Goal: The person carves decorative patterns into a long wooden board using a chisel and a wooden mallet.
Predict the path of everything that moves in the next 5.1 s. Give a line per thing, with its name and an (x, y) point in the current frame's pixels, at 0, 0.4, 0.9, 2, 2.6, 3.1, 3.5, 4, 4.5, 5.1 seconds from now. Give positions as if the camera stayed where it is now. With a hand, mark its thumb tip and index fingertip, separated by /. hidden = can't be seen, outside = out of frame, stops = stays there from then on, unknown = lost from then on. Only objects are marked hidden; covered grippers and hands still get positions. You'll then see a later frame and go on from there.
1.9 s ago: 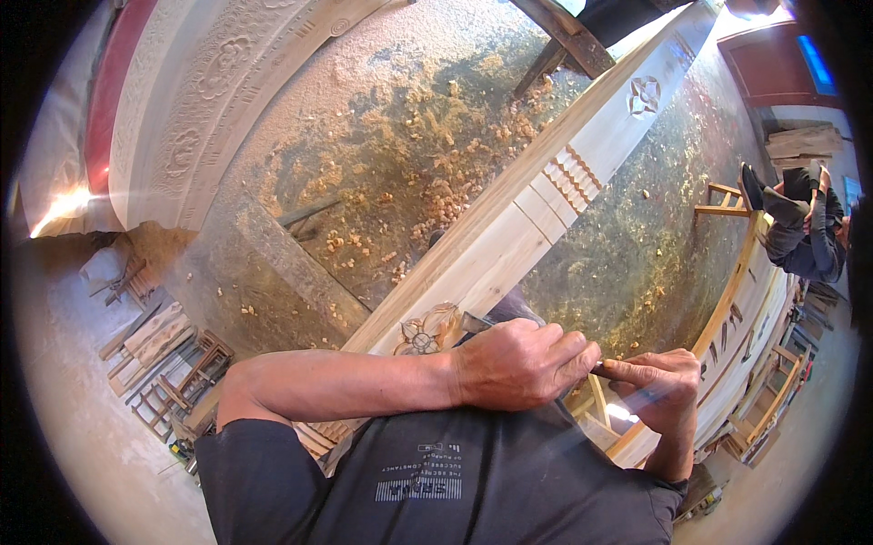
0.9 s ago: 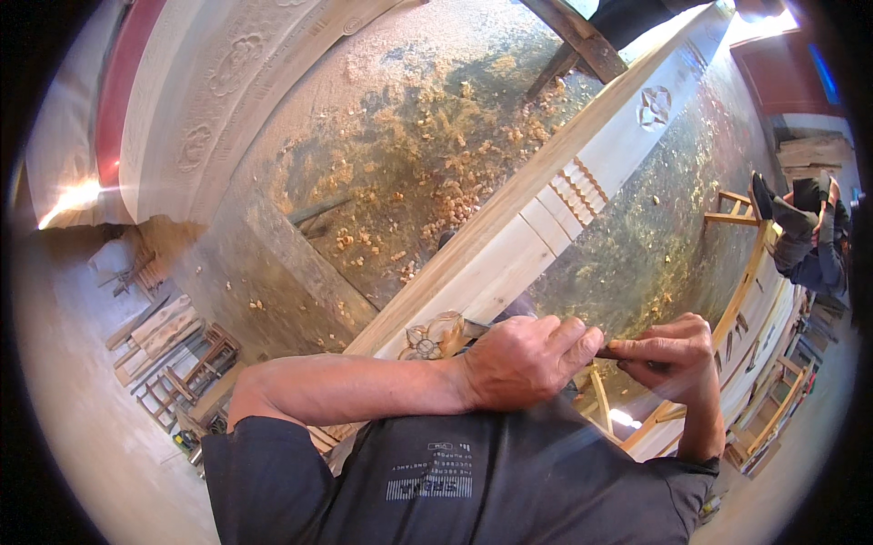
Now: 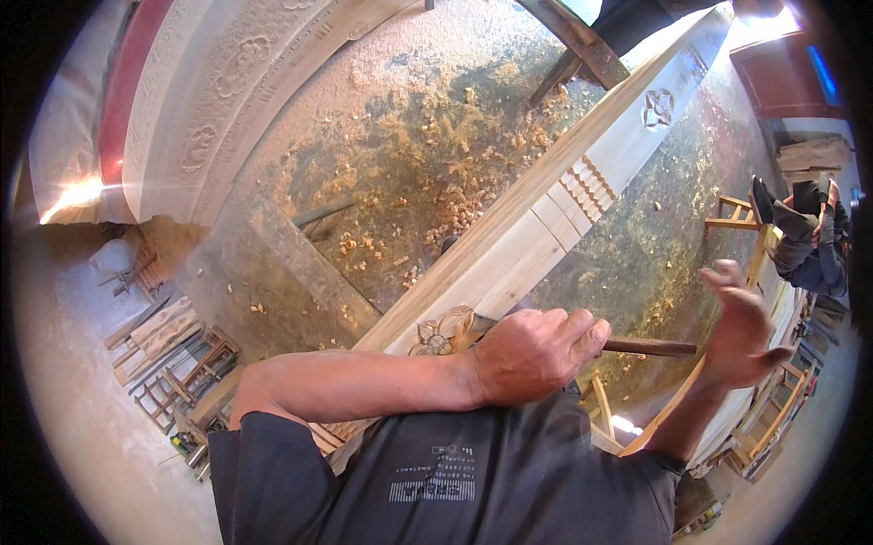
wood chisel with dark wooden handle: (589, 341) (580, 368) (581, 369) (581, 358) (586, 365) (585, 359) (583, 340) (591, 374) (591, 367) (586, 357)
left hand: (582, 352)/(597, 323) (572, 375)/(601, 349) (569, 383)/(593, 354) (576, 371)/(589, 344) (574, 378)/(604, 348) (580, 372)/(604, 339) (577, 352)/(597, 316) (576, 387)/(615, 355) (577, 381)/(613, 347) (580, 371)/(607, 336)
right hand: (773, 348)/(698, 295) (658, 396)/(660, 347) (610, 397)/(614, 375) (615, 378)/(615, 355) (618, 390)/(619, 366) (624, 378)/(620, 352) (624, 353)/(618, 327) (628, 398)/(630, 372) (626, 393)/(627, 365) (629, 373)/(626, 347)

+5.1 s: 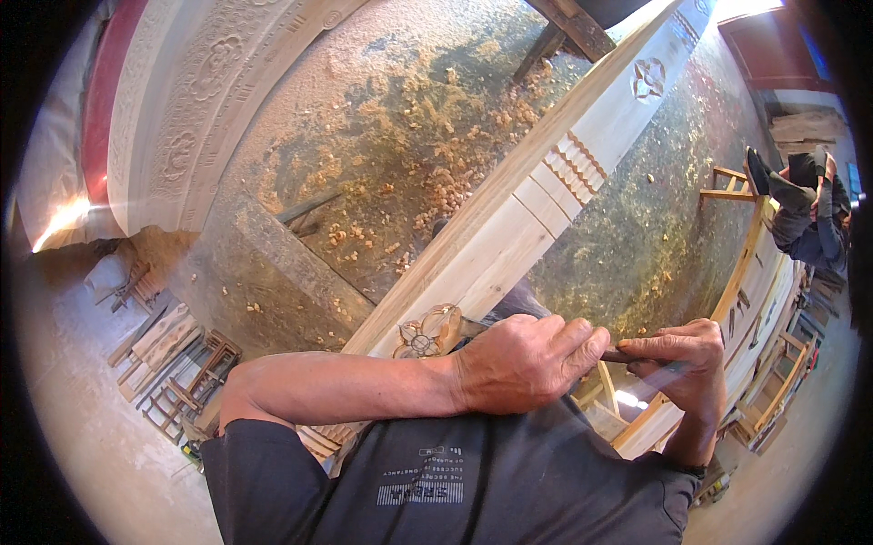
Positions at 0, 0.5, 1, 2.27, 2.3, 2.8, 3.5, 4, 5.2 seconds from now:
wood chisel with dark wooden handle: (582, 350) (574, 339) (579, 372) (575, 348) (575, 349) (580, 364) (575, 336) (576, 364) (577, 370)
left hand: (576, 365)/(604, 329) (570, 354)/(588, 322) (568, 386)/(604, 354) (579, 365)/(588, 335) (577, 367)/(589, 337) (571, 379)/(599, 346) (570, 351)/(594, 312) (567, 377)/(605, 347) (565, 386)/(596, 356)
right hand: (628, 365)/(624, 339) (620, 357)/(612, 331) (616, 396)/(617, 369) (618, 367)/(615, 338) (619, 370)/(615, 342) (622, 388)/(620, 361) (629, 348)/(619, 321) (620, 387)/(617, 355) (613, 396)/(614, 366)

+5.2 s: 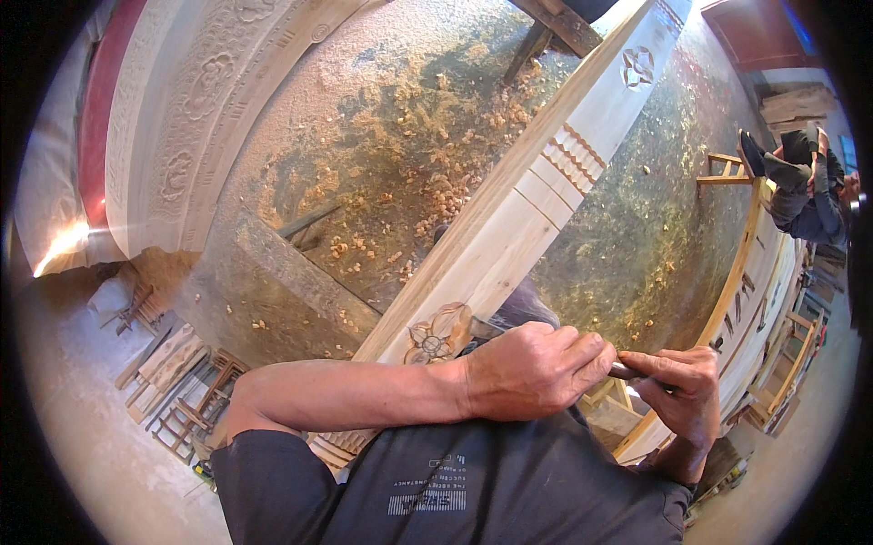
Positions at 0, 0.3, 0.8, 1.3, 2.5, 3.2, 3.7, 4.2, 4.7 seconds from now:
wood chisel with dark wooden handle: (589, 361) (590, 361) (584, 345) (587, 361) (594, 254) (596, 307) (594, 288) (586, 256) (567, 246)
left hand: (580, 378)/(608, 346) (580, 378)/(608, 344) (584, 357)/(604, 329) (576, 371)/(613, 340) (435, 337)/(426, 321) (467, 393)/(448, 399) (563, 373)/(564, 371) (581, 266)/(588, 249) (566, 239)/(566, 227)
right hand: (627, 385)/(626, 355) (631, 384)/(630, 353) (631, 359)/(622, 330) (631, 379)/(624, 342) (653, 279)/(643, 258) (655, 315)/(644, 289) (659, 290)/(642, 266) (656, 238)/(629, 222) (634, 213)/(613, 220)

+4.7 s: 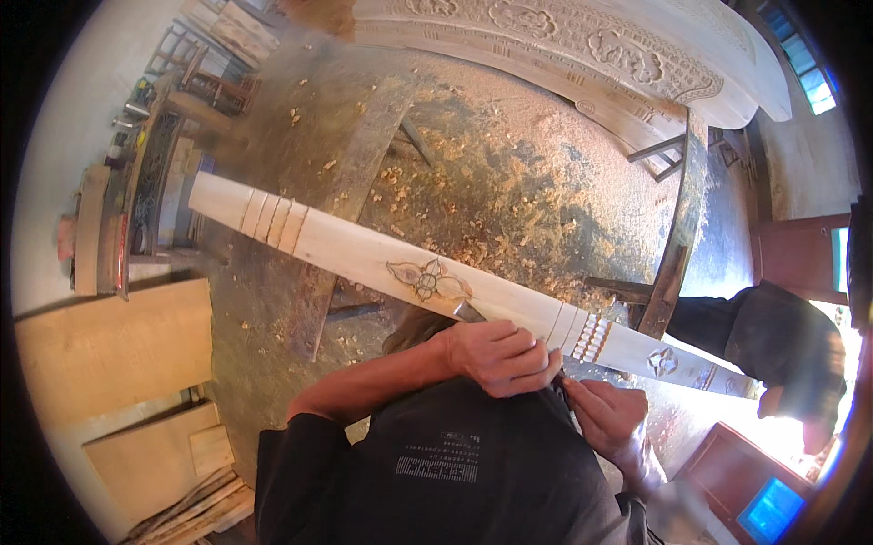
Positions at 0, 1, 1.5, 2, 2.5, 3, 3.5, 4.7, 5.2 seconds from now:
left hand: (538, 359)/(552, 352) (539, 360)/(540, 352) (527, 370)/(540, 357) (531, 367)/(538, 357) (530, 365)/(535, 355) (533, 367)/(531, 354) (535, 367)/(534, 353) (532, 378)/(550, 367) (524, 370)/(544, 361)
right hand: (573, 401)/(567, 385) (567, 412)/(552, 385) (564, 417)/(555, 395) (565, 414)/(557, 391) (566, 409)/(556, 386) (618, 444)/(601, 394) (655, 434)/(612, 383) (574, 416)/(573, 394) (572, 409)/(568, 386)

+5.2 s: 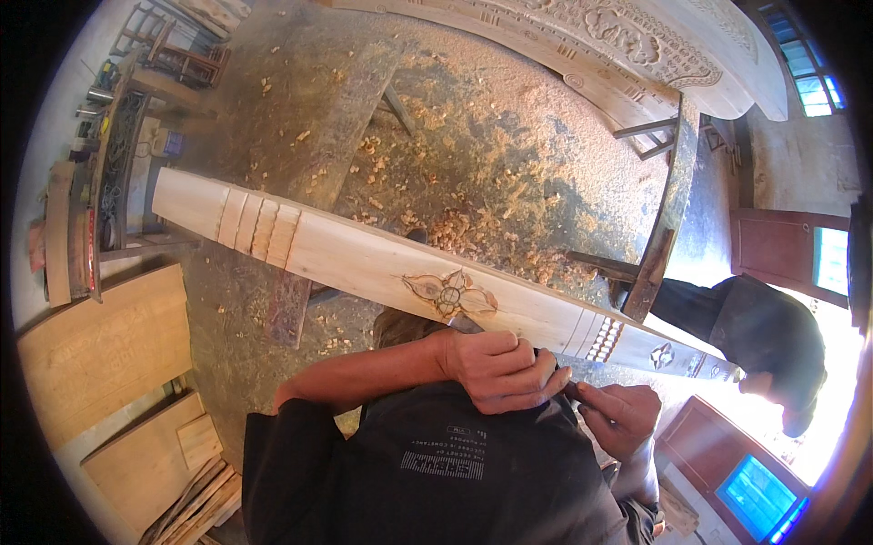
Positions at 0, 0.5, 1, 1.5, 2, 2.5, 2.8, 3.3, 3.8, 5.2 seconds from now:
wood chisel with dark wooden handle: (540, 373) (542, 367) (538, 376) (540, 375) (531, 381) (518, 387) (514, 389) (545, 381) (534, 377) (526, 374)
left hand: (540, 376)/(562, 368) (543, 370)/(565, 362) (548, 377)/(567, 376) (544, 383)/(562, 372) (535, 385)/(555, 377) (524, 390)/(544, 387) (521, 393)/(540, 387) (474, 385)/(476, 355) (462, 358)/(447, 343) (441, 350)/(421, 332)
right hand: (581, 407)/(580, 387) (580, 399)/(579, 379) (586, 411)/(577, 397) (580, 409)/(581, 391) (566, 423)/(568, 404) (548, 433)/(553, 414) (544, 436)/(549, 416) (586, 429)/(594, 405) (576, 421)/(582, 397) (572, 414)/(574, 395)

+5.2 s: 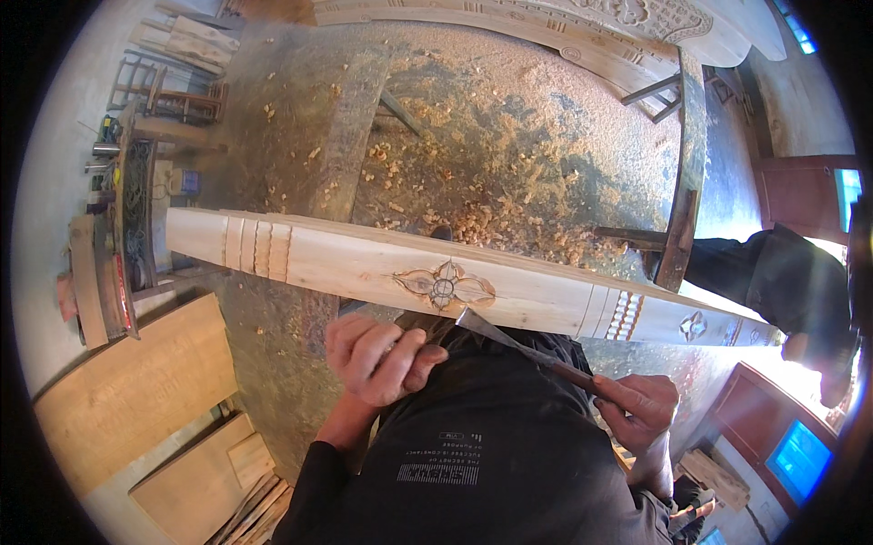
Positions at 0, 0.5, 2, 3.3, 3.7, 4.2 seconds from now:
wood chisel with dark wooden handle: (546, 361) (543, 360) (534, 369) (530, 382) (580, 347) (587, 335)
left hand: (448, 345)/(425, 328) (482, 339)/(487, 320) (474, 343)/(478, 327) (460, 350)/(458, 338) (417, 311)/(405, 287) (440, 322)/(433, 293)
right hand: (598, 399)/(597, 379) (598, 399)/(594, 374) (588, 414)/(590, 390) (597, 422)/(590, 400) (636, 409)/(640, 380) (635, 395)/(636, 365)

